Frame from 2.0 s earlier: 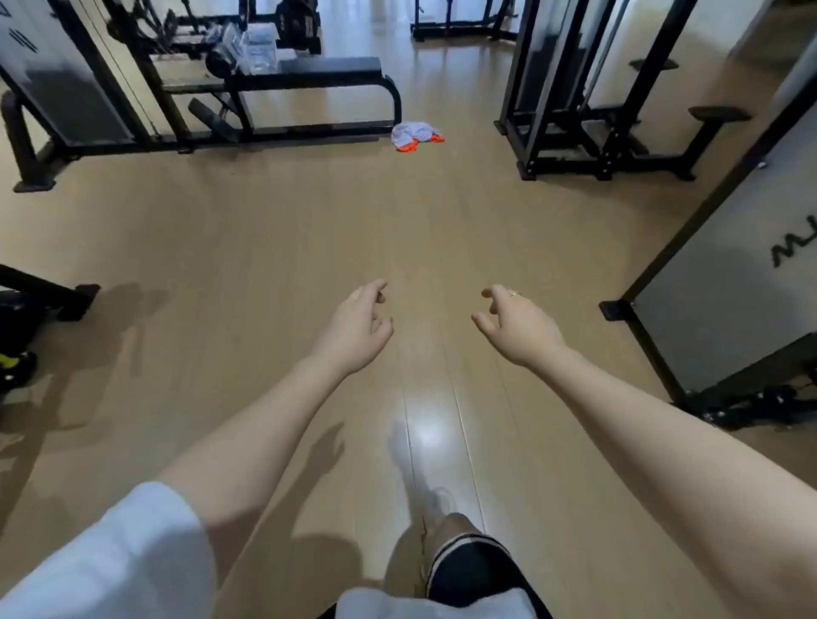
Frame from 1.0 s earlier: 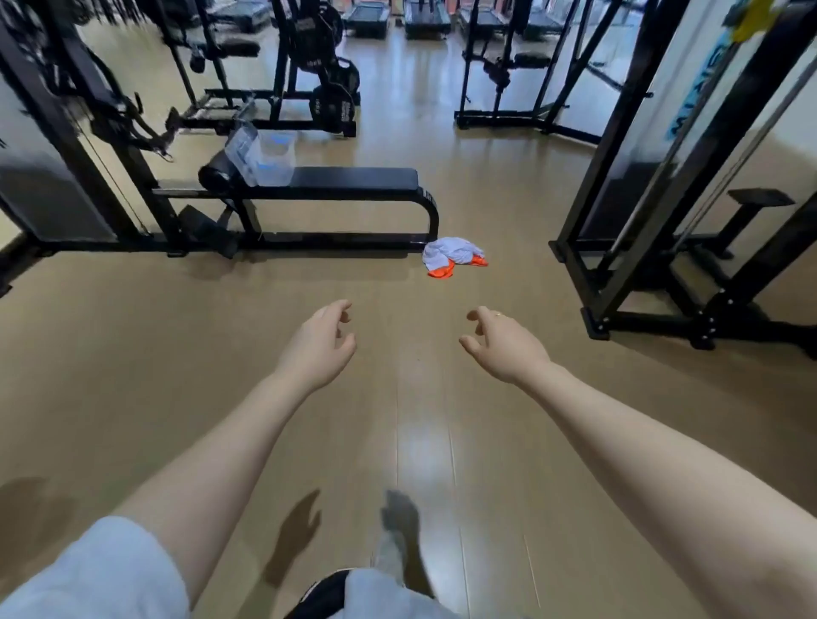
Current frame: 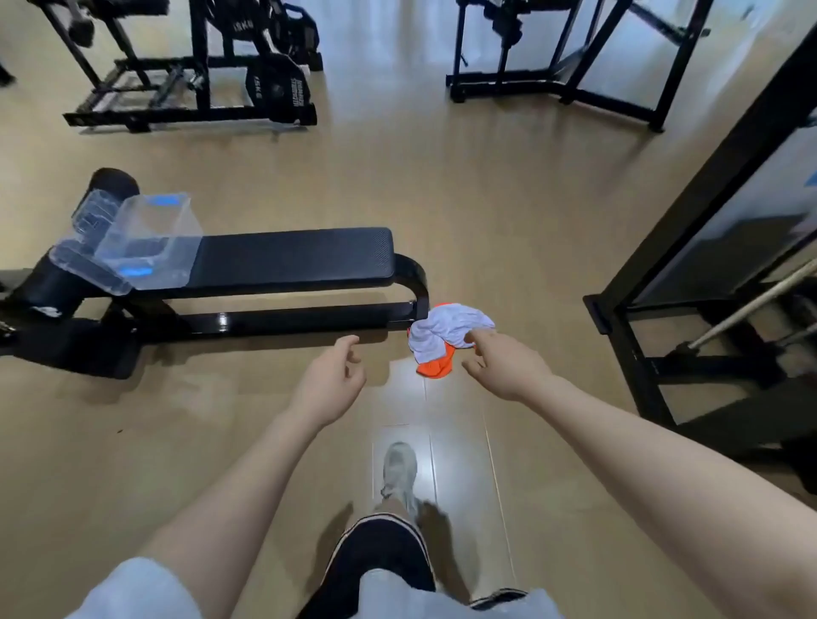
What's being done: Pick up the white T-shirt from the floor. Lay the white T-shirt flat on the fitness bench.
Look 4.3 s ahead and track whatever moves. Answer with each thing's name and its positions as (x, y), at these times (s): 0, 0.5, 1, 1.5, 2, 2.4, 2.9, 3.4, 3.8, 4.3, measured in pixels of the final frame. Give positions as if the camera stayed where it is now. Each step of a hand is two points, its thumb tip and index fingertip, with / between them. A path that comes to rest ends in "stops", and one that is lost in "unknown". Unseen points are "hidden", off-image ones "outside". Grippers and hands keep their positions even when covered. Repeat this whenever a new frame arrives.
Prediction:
white T-shirt: (444, 328) (444, 328) (452, 323) (450, 330) (460, 285) (458, 222) (428, 170) (428, 143) (427, 141) (445, 170)
left hand: (361, 363)/(357, 333) (422, 264)/(423, 256) (428, 318)/(426, 313) (424, 324)/(422, 324) (453, 255)/(455, 255) (456, 153)/(458, 155) (449, 57)/(452, 66) (424, 18)/(430, 22) (422, 43)/(420, 46) (441, 104)/(443, 108)
right hand: (470, 354)/(470, 341) (472, 261)/(476, 263) (451, 321)/(453, 323) (445, 322)/(446, 324) (470, 246)/(472, 251) (463, 150)/(470, 137) (467, 75)/(465, 70) (423, 57)/(437, 49) (444, 41)/(444, 36) (458, 42)/(454, 46)

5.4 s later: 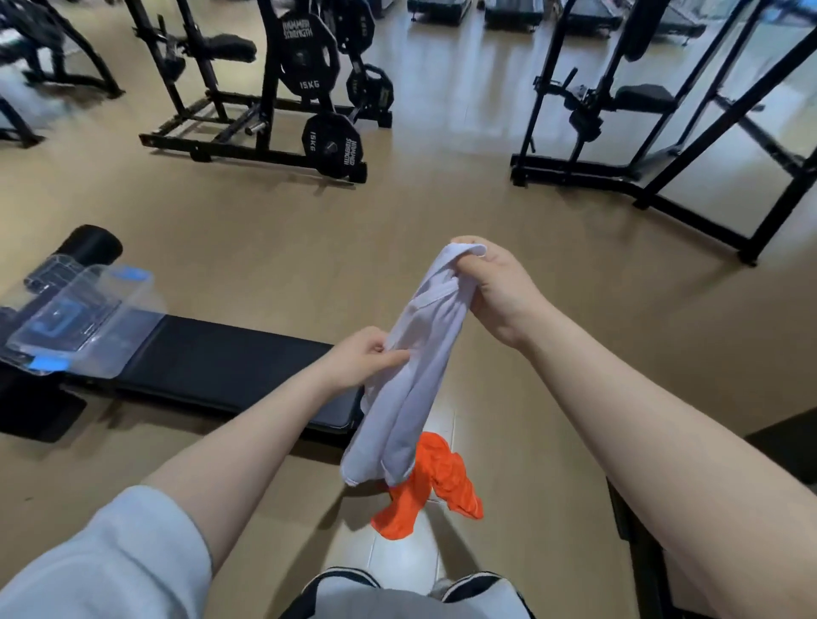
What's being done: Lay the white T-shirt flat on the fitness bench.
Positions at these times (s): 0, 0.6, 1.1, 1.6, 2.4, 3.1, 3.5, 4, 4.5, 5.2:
white T-shirt: (411, 370) (417, 409) (336, 377) (320, 340) (419, 339) (270, 341) (229, 345) (228, 361) (226, 350) (237, 359)
left hand: (415, 356)/(389, 367) (427, 340)/(391, 339) (349, 339)/(334, 338) (257, 363)/(265, 353) (360, 337)/(374, 345) (186, 346)/(181, 344) (130, 367)/(130, 365) (133, 398)/(133, 392) (165, 368)/(162, 373) (225, 366)/(204, 345)
right hand: (453, 267)/(452, 265) (423, 347)/(394, 321) (333, 284)/(320, 280) (351, 231)/(343, 234) (432, 258)/(423, 254) (260, 279)/(254, 279) (208, 302)/(199, 301) (192, 314)/(206, 319) (189, 310)/(190, 310) (253, 356)/(253, 345)

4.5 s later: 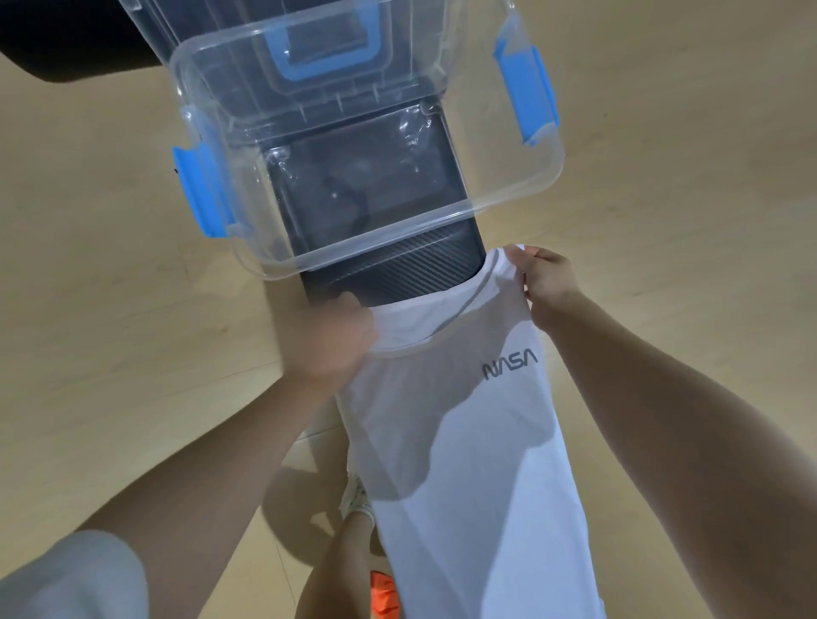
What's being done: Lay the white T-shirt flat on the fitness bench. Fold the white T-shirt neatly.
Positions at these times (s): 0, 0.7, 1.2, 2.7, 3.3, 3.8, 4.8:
white T-shirt: (466, 447) (461, 457) (475, 477) (550, 563) (551, 561) (553, 564) outside
left hand: (370, 329)/(360, 328) (436, 439)/(452, 369) (536, 612)/(576, 568) outside outside outside outside
right hand: (503, 251)/(505, 258) (483, 486)/(504, 443) outside outside outside outside outside

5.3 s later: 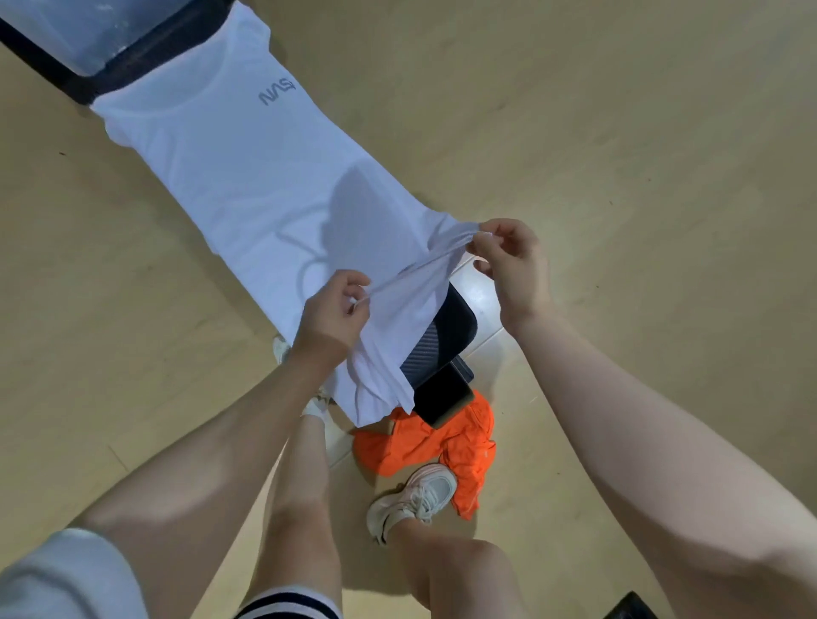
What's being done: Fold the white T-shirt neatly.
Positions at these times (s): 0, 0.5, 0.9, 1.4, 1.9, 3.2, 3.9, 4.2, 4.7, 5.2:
white T-shirt: (294, 211) (265, 176) (260, 137) (188, 147) (194, 118) (245, 115) (234, 80) outside outside outside
left hand: (365, 301)/(369, 289) (419, 253)/(410, 218) (370, 184)/(374, 198) (212, 210)/(192, 229) (166, 103)/(159, 121) outside/(240, 8) outside outside outside outside
right hand: (477, 240)/(479, 236) (415, 219)/(424, 200) (421, 207)/(392, 160) (294, 252)/(270, 235) (231, 190)/(230, 170) (394, 138)/(398, 149) (381, 121)/(393, 120) (425, 42)/(410, 23) outside outside

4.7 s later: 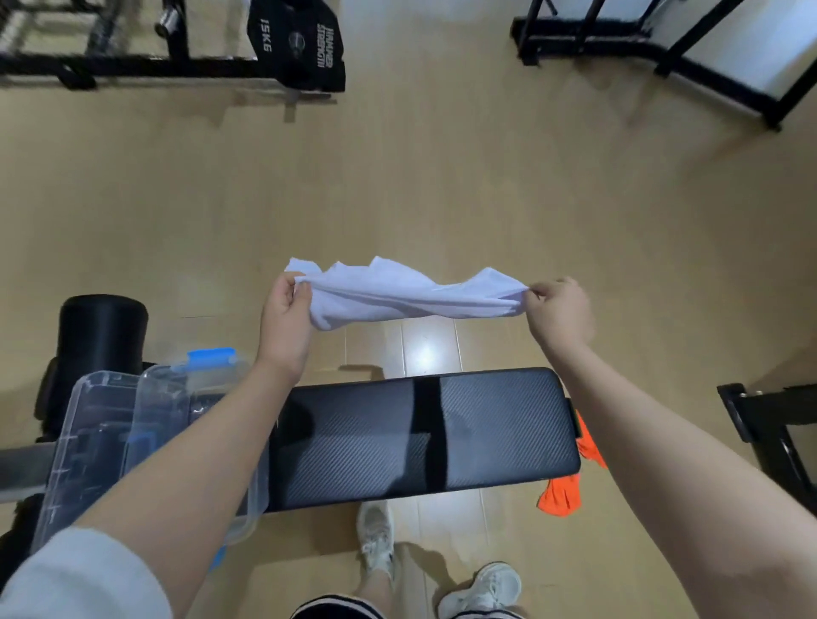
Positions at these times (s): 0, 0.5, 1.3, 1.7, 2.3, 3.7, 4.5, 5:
white T-shirt: (408, 295) (403, 354) (397, 316) (396, 296) (399, 428) (383, 439) (384, 432) (385, 427)
left hand: (303, 283)/(316, 284) (298, 308)/(300, 308) (288, 280)/(304, 283) (291, 279)/(303, 285) (333, 455)/(336, 478) (330, 489)/(332, 503) (322, 392)/(315, 393) (306, 381)/(305, 377)
right hand: (537, 300)/(529, 311) (528, 334)/(528, 329) (500, 295)/(498, 290) (510, 278)/(505, 273) (483, 453)/(491, 465) (417, 466)/(413, 462) (441, 367)/(449, 362) (446, 360)/(452, 351)

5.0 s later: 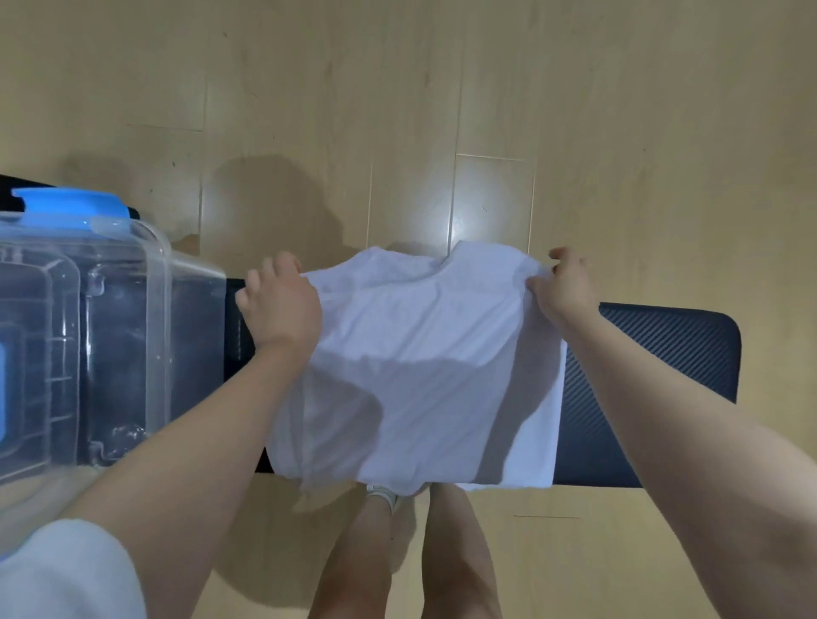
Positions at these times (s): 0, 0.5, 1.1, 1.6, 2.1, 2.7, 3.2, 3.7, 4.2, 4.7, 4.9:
white T-shirt: (419, 370) (421, 385) (414, 365) (419, 368) (412, 377) (412, 384) (413, 384) (412, 374) (412, 374) (415, 395) (419, 427)
left hand: (289, 276)/(289, 268) (371, 263)/(345, 284) (382, 228)/(374, 244) (369, 275)/(373, 278) (336, 361)/(340, 344) (382, 347)/(382, 330) (403, 373)/(384, 287) (356, 461)/(340, 425) (348, 471)/(312, 451) (342, 467)/(336, 445) (340, 493)/(340, 473)
right hand: (541, 273)/(553, 255) (501, 273)/(508, 286) (520, 258)/(515, 249) (564, 295)/(564, 302) (551, 350)/(561, 350) (460, 343)/(470, 307) (511, 342)/(531, 295) (545, 451)/(550, 421) (504, 486)/(519, 458) (495, 479)/(501, 456) (506, 504)/(510, 488)

